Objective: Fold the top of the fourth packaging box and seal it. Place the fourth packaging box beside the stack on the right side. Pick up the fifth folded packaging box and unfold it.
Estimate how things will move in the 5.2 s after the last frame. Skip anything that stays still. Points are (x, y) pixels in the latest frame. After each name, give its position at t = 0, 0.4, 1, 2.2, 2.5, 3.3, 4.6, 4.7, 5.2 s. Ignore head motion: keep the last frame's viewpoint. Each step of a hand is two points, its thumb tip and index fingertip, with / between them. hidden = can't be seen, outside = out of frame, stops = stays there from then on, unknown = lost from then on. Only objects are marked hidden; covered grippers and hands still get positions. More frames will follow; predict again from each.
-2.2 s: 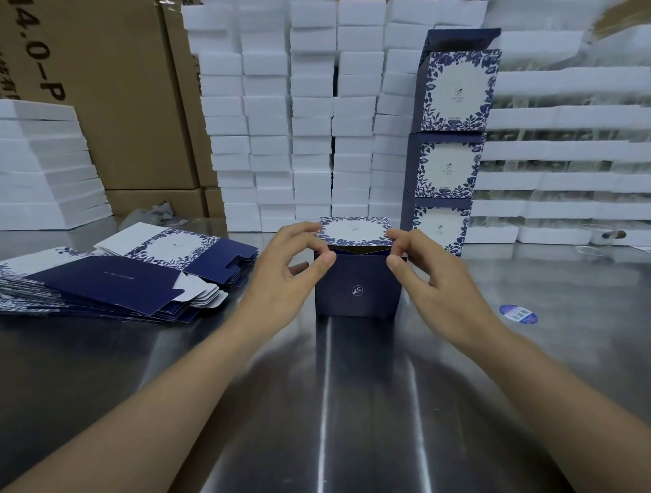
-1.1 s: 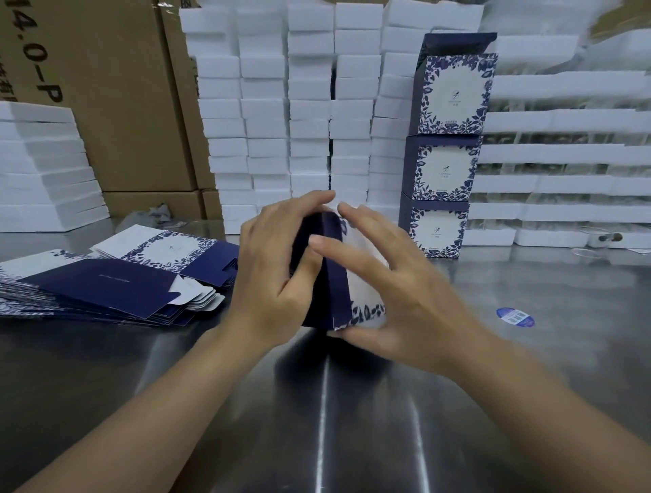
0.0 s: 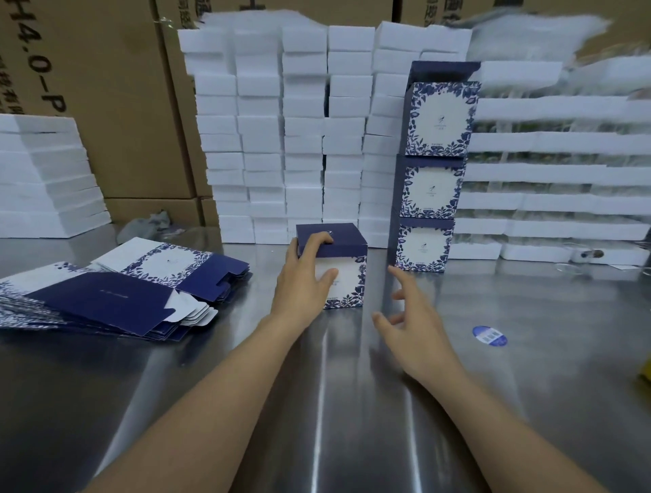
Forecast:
navy and white floral box: (336, 266) (366, 237) (375, 227) (369, 220) stops
navy and white floral folding box: (130, 284) (130, 284) (130, 284) (183, 265) (189, 154) (368, 229) (342, 231) (347, 229) (361, 251)
left hand: (332, 270)/(332, 240) (359, 250)/(361, 225) (369, 239)/(367, 203) (195, 202)/(207, 198) (175, 24)/outside (263, 286)/(272, 253) (335, 255)/(249, 197) (327, 252)/(250, 197) (324, 254)/(329, 251)
right hand: (375, 313)/(388, 267) (374, 315)/(382, 270) (371, 316)/(379, 274) (371, 323)/(368, 295) (364, 321)/(359, 311) (416, 278)/(433, 241) (373, 260)/(366, 267) (379, 255)/(377, 277) (402, 267)/(379, 257)

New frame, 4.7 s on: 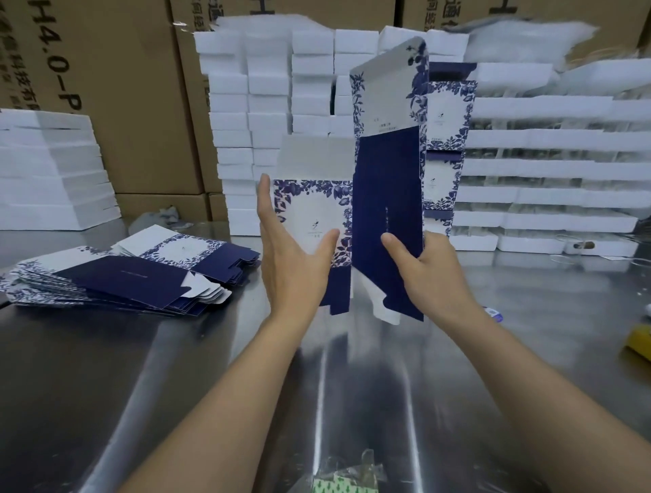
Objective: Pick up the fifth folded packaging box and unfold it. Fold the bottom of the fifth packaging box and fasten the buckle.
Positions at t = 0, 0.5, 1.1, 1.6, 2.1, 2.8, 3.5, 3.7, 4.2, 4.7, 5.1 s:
navy and white floral folding box: (356, 208) (370, 226) (362, 234) (370, 227) (371, 251) (365, 222) (383, 216) (369, 225) (367, 242) (365, 250) (381, 259)
left hand: (337, 229)/(269, 177) (336, 229)/(340, 227) (296, 221)/(314, 234) (305, 225)/(323, 241) (290, 224)/(308, 241) (290, 218)/(311, 245) (369, 226)/(334, 178) (364, 241)/(326, 179) (315, 233)/(308, 183) (323, 250)/(355, 214) (335, 249)/(371, 210)
right hand: (385, 232)/(383, 252) (407, 237)/(385, 233) (415, 227)/(399, 241) (430, 218)/(406, 235) (429, 226)/(411, 237) (427, 223)/(407, 237) (423, 224)/(404, 232) (422, 206)/(390, 218) (407, 242)/(411, 184) (395, 241)/(388, 229) (375, 270)/(397, 206)

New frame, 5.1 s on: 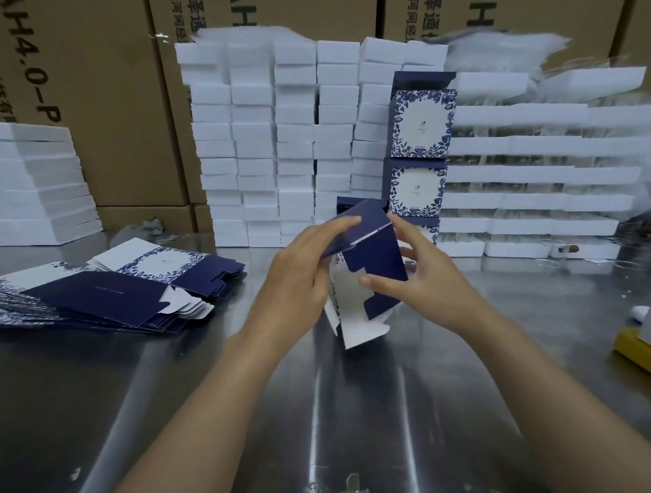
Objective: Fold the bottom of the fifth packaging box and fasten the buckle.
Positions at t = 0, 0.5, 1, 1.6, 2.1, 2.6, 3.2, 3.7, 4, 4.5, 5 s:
navy and white floral folding box: (362, 269) (371, 262) (370, 191) (360, 224) (360, 224) (350, 230) (348, 217) (366, 227) (355, 216) (348, 216) (348, 220)
left hand: (318, 260)/(353, 219) (294, 225)/(303, 202) (377, 282)/(387, 268) (340, 261)/(355, 304) (347, 261)/(362, 293) (334, 274)/(361, 291) (340, 266)/(343, 290) (347, 269)/(345, 289) (330, 275)/(334, 285) (319, 271)/(326, 286) (330, 272)/(332, 285)
right hand: (359, 280)/(380, 213) (390, 258)/(403, 280) (375, 232)/(383, 267) (342, 268)/(351, 289) (351, 272)/(366, 289) (352, 272)/(363, 287) (362, 270)/(371, 287) (370, 278)/(381, 289) (369, 275)/(384, 285) (376, 275)/(384, 284) (382, 274)/(389, 281)

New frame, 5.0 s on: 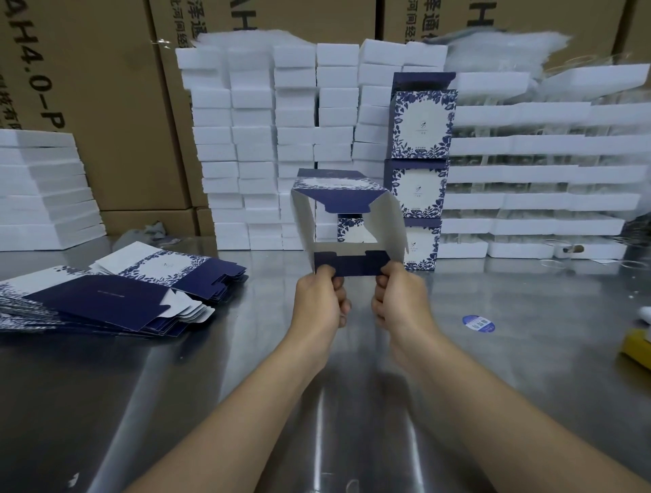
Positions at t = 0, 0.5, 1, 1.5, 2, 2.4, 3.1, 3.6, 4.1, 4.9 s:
navy and white floral folding box: (348, 222) (339, 226) (330, 230) (351, 234) (403, 211) (392, 210) (378, 211) (352, 210) (359, 214) (367, 217)
left hand: (330, 274)/(332, 288) (339, 276)/(342, 292) (319, 273)/(322, 299) (328, 258)/(319, 290) (372, 274)/(369, 294) (349, 269)/(348, 289) (343, 266)/(339, 288) (340, 269)/(340, 289) (338, 273)/(335, 287) (357, 270)/(365, 292)
right hand: (383, 276)/(389, 284) (349, 277)/(354, 291) (391, 232)/(373, 245) (374, 242)/(361, 259) (404, 243)/(391, 264) (356, 258)/(366, 281) (376, 263)/(391, 279) (366, 264)/(373, 280) (382, 265)/(388, 279) (376, 269)/(371, 292)

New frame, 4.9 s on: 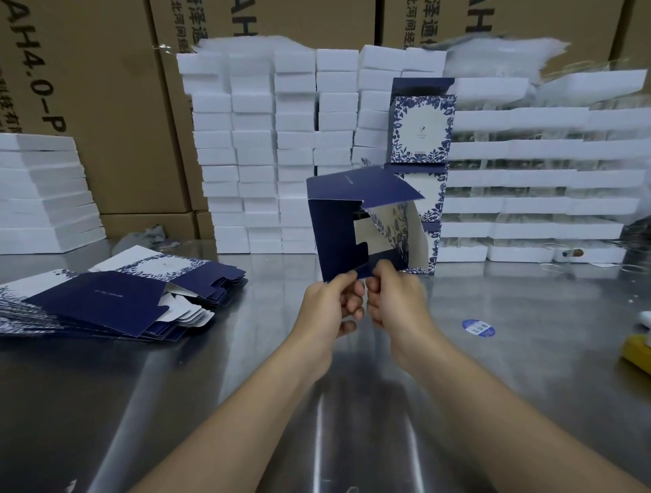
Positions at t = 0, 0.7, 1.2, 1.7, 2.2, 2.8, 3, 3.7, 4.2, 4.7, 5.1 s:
navy and white floral folding box: (366, 222) (328, 252) (358, 246) (343, 228) (345, 236) (312, 229) (314, 227) (319, 225) (328, 228) (326, 227) (341, 224)
left hand: (356, 275)/(364, 297) (313, 276)/(286, 249) (316, 283)/(307, 244) (333, 262)/(334, 254) (327, 247)/(315, 251) (295, 254)/(288, 250) (296, 252)/(288, 252) (303, 253)/(291, 256) (350, 259)/(351, 280) (346, 264)/(352, 289) (345, 265)/(346, 288)
right hand: (376, 273)/(371, 296) (348, 279)/(363, 293) (403, 252)/(404, 230) (343, 270)/(341, 275) (356, 263)/(363, 239) (349, 269)/(346, 297) (358, 265)/(354, 294) (362, 268)/(360, 287) (367, 271)/(364, 285) (353, 272)/(355, 287) (368, 270)/(373, 286)

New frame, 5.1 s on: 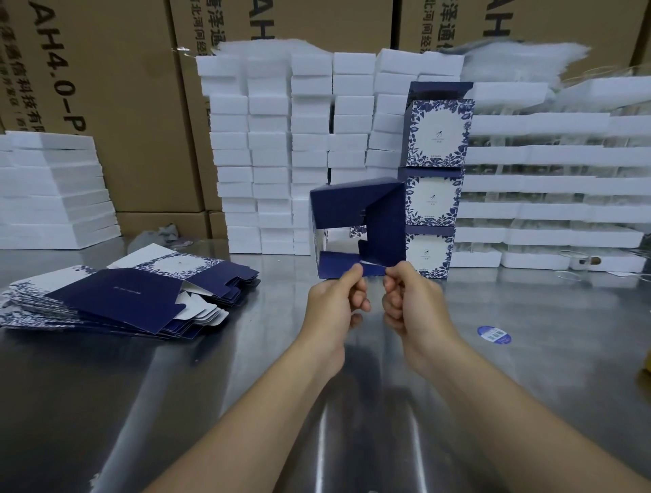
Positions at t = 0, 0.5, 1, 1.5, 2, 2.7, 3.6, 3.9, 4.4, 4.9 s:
navy and white floral folding box: (359, 227) (374, 227) (378, 226) (386, 222) (387, 226) (360, 244) (362, 249) (357, 244) (357, 231) (358, 250)
left hand: (361, 268)/(363, 291) (357, 268)/(359, 293) (351, 267)/(352, 292) (358, 263)/(361, 295) (373, 267)/(370, 297) (337, 288)/(326, 234) (361, 295)/(319, 225) (368, 295)/(315, 224) (355, 254)/(321, 223) (351, 269)/(321, 243)
right hand: (385, 274)/(391, 290) (380, 276)/(387, 292) (373, 277)/(378, 293) (369, 275)/(372, 294) (401, 255)/(400, 243) (394, 263)/(396, 225) (399, 299)/(377, 251) (405, 294)/(399, 220) (367, 265)/(397, 224) (359, 275)/(348, 297)

